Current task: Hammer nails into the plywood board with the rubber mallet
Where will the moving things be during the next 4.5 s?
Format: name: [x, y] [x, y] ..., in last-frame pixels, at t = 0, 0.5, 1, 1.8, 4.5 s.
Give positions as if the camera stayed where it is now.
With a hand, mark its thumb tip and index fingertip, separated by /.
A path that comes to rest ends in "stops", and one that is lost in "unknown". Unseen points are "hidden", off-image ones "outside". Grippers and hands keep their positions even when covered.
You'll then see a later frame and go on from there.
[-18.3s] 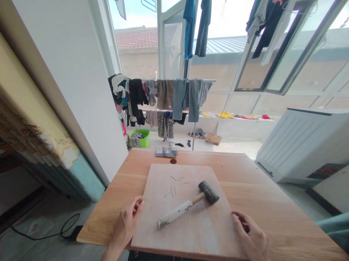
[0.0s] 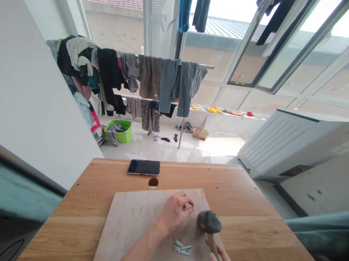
rubber mallet: hidden hidden hidden [210, 211] [213, 219]
left hand: [193, 211]/[194, 210] [191, 210]/[194, 210] [192, 209]/[194, 211] [192, 210]/[194, 212] [186, 220]/[188, 215]

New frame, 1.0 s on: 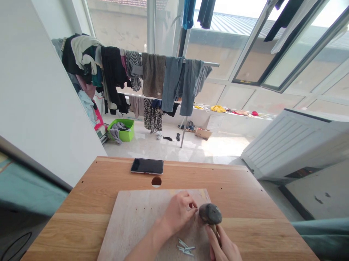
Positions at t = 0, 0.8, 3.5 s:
rubber mallet: hidden [215, 212] [217, 220]
left hand: [196, 209]/[198, 211] [195, 210]/[198, 212] [190, 220]/[192, 215]

